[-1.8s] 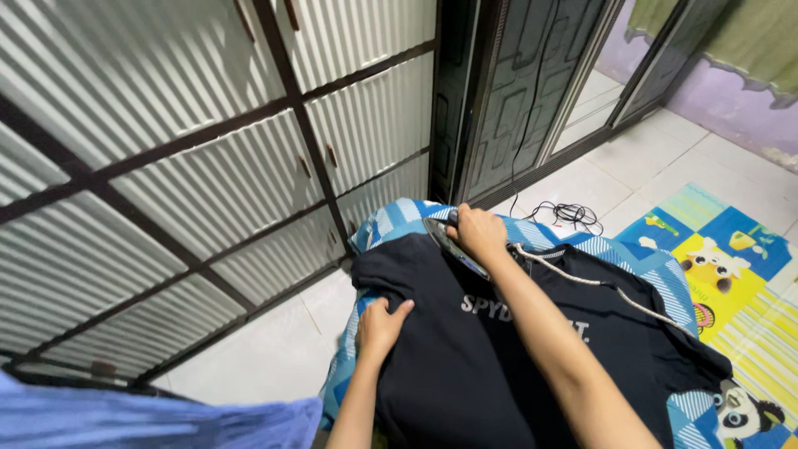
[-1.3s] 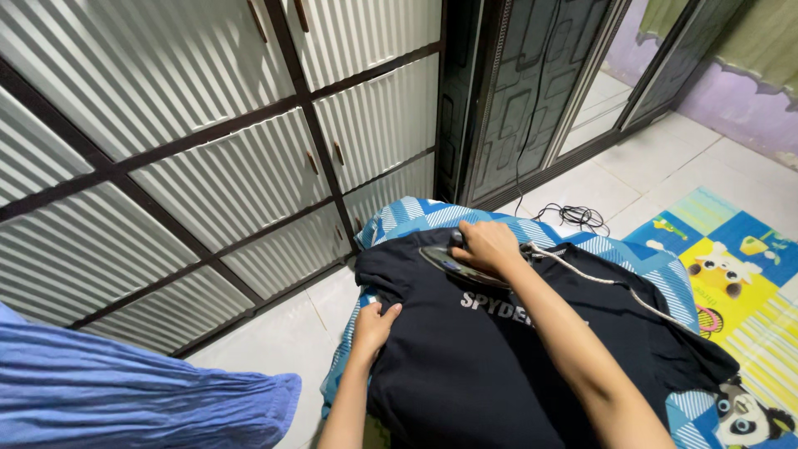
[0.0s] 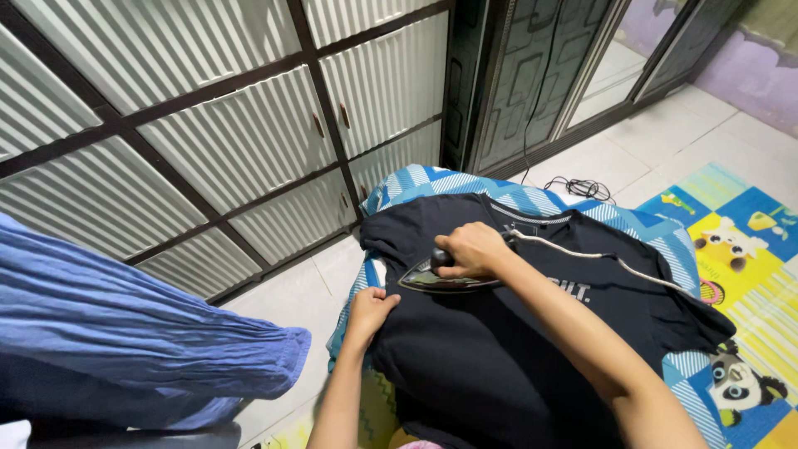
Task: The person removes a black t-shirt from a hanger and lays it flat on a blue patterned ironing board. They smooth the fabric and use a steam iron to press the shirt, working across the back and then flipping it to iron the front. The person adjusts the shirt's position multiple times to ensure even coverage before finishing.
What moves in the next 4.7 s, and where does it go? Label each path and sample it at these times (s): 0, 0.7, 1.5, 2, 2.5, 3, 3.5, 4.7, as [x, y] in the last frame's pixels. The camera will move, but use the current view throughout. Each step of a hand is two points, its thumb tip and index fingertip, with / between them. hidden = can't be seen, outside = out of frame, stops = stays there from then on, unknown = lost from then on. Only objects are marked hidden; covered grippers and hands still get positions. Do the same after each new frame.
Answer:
black t-shirt: [517, 331] [512, 321] [512, 321] [512, 321] [512, 321] [512, 321] [508, 308] [514, 305]
steam iron: [456, 272] [444, 288] [656, 377] [654, 362] [654, 365] [662, 359] [672, 316] [670, 285]
left hand: [397, 297]/[389, 298] [387, 313]/[369, 308] [544, 331]/[527, 281] [544, 328]/[526, 280] [545, 329]/[528, 280] [615, 258]/[624, 238] [647, 255]/[650, 251] [613, 234]/[609, 231]
right hand: [441, 272]/[451, 250] [423, 287]/[439, 269] [643, 357]/[679, 359] [643, 358]/[683, 340] [655, 377]/[680, 344] [659, 334]/[692, 337] [667, 296]/[696, 302] [666, 266]/[694, 269]

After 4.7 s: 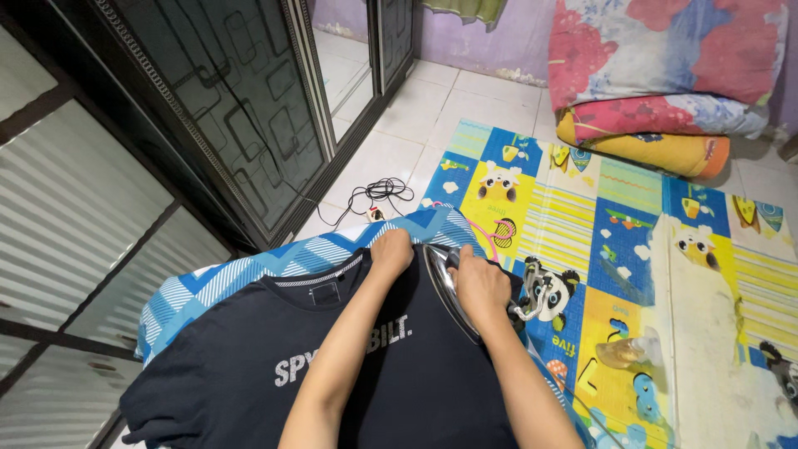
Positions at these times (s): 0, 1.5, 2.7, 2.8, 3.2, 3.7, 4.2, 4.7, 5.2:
black t-shirt: [355, 380] [350, 389] [350, 389] [350, 389] [350, 389] [357, 414] [349, 426] [363, 377] [342, 395]
steam iron: [461, 287] [524, 282] [588, 314] [589, 316] [599, 349] stops
left hand: [406, 246]/[403, 244] [379, 249]/[370, 241] [431, 297]/[408, 262] [430, 307]/[407, 272] [353, 372]/[330, 335] outside outside [178, 299]/[166, 281] outside
right hand: [449, 271]/[470, 261] [512, 254]/[532, 243] [578, 324]/[602, 323] [576, 329]/[603, 324] [564, 322]/[573, 320] [478, 385]/[508, 388] [517, 405]/[505, 390] [476, 236]/[472, 216] [383, 368]/[385, 346]

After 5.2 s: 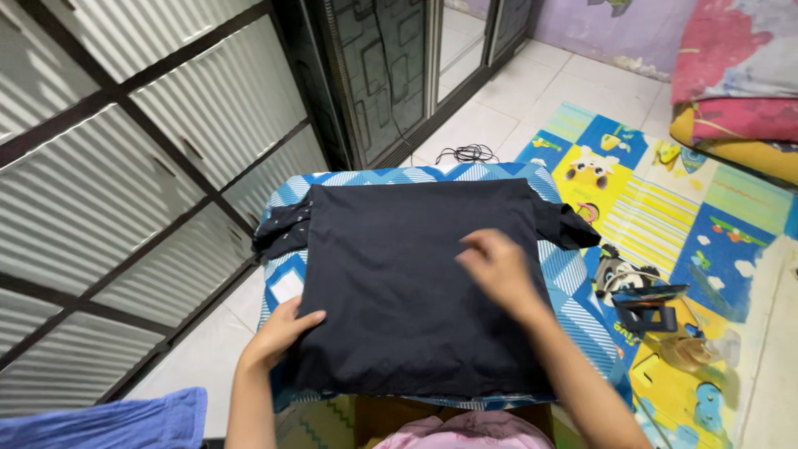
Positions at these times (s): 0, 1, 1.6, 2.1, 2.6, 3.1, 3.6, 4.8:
black t-shirt: [418, 284] [494, 269] [533, 256] [563, 234] [656, 124] [545, 42] [470, 174] [434, 263]
left hand: [323, 314]/[323, 295] [413, 259]/[384, 262] [587, 167]/[579, 124] [560, 279]/[526, 237] [515, 193]/[520, 200] outside [268, 185]/[263, 181] [324, 160]/[324, 165]
right hand: [464, 257]/[469, 242] [607, 255]/[605, 242] [599, 264]/[592, 257] [638, 128]/[635, 135] outside outside [709, 175]/[693, 165] [533, 154]/[531, 159]

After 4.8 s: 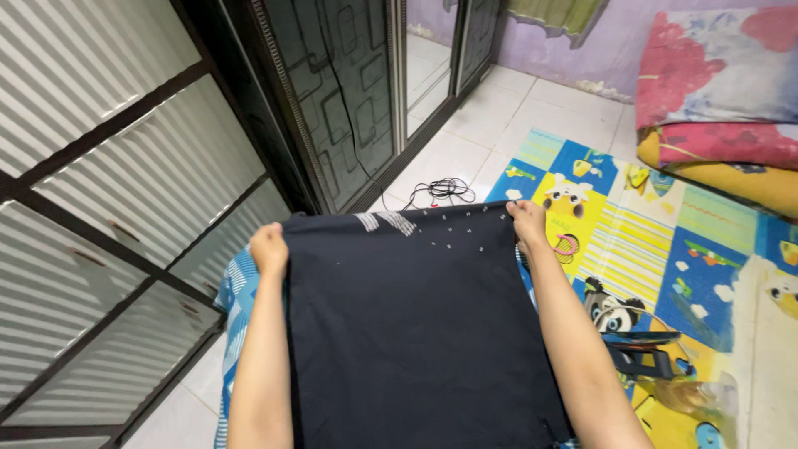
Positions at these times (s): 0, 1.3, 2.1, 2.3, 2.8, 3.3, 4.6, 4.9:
black t-shirt: [411, 318] [403, 342] [398, 334] stops
steam iron: [640, 352] [640, 352] [640, 352] [640, 352] [640, 352] [640, 352] [567, 291] [489, 319]
left hand: [276, 222]/[278, 226] [287, 426]/[293, 412] [446, 367]/[434, 330] [448, 380]/[426, 335] [506, 290]/[507, 257] [501, 214]/[504, 212] [409, 284]/[385, 257] [405, 285]/[384, 258]
right hand: [505, 198]/[504, 203] [542, 401]/[529, 374] [468, 341]/[482, 311] [478, 361]/[501, 320] [509, 380]/[542, 342] [515, 380]/[550, 338] [560, 291]/[587, 273] [472, 310]/[494, 294]

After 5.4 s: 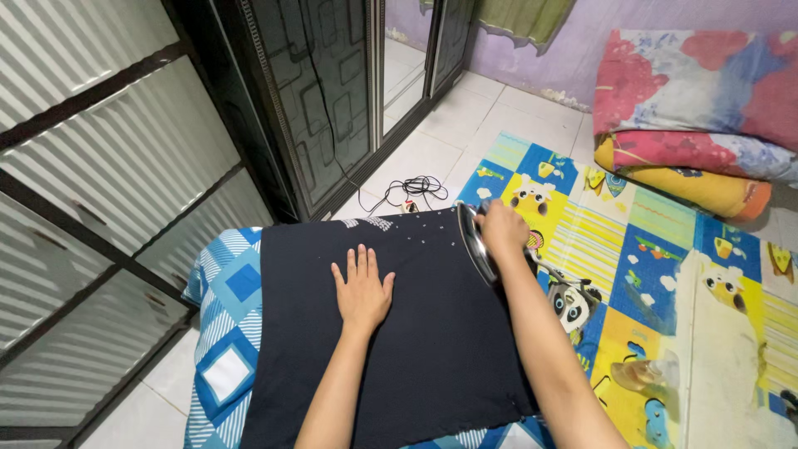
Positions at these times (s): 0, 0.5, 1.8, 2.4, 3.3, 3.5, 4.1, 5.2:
black t-shirt: [387, 331] [387, 331] [395, 322] [402, 319] [394, 316] [396, 311] [397, 310] [386, 331]
steam iron: [486, 244] [486, 244] [387, 241] [367, 245] [351, 240] [335, 238] [312, 245] [396, 264]
left hand: [392, 275]/[368, 250] [388, 272]/[364, 248] [269, 227]/[263, 238] [270, 235]/[270, 234] [263, 231]/[260, 232] [259, 229]/[258, 231] [268, 270]/[268, 286] [274, 321]/[263, 340]
right hand: [475, 218]/[497, 213] [472, 218]/[498, 212] [368, 241]/[386, 219] [344, 241]/[365, 220] [326, 238]/[346, 216] [308, 235]/[329, 214] [286, 244]/[306, 222] [370, 257]/[392, 233]

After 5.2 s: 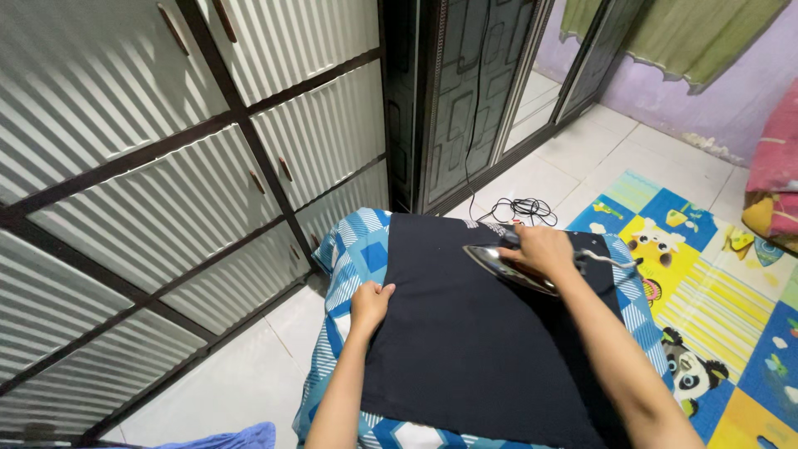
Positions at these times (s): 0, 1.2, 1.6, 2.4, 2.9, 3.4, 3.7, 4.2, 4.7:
steam iron: [517, 266] [438, 302] [437, 317] [519, 335] [557, 321] [612, 338] [611, 319] [618, 304] [626, 301]
left hand: [393, 286]/[381, 299] [378, 328]/[373, 332] [366, 360]/[362, 361] [457, 314]/[431, 284] [466, 327]/[436, 291] [535, 341]/[501, 295] [533, 342]/[500, 295] [530, 339]/[502, 294] [581, 229]/[593, 228]
right hand: [497, 253]/[522, 236] [420, 300]/[438, 277] [422, 316]/[436, 292] [495, 331]/[520, 311] [538, 312]/[565, 294] [602, 316]/[634, 319] [600, 299]/[633, 300] [615, 273]/[644, 279] [623, 278]/[655, 281]

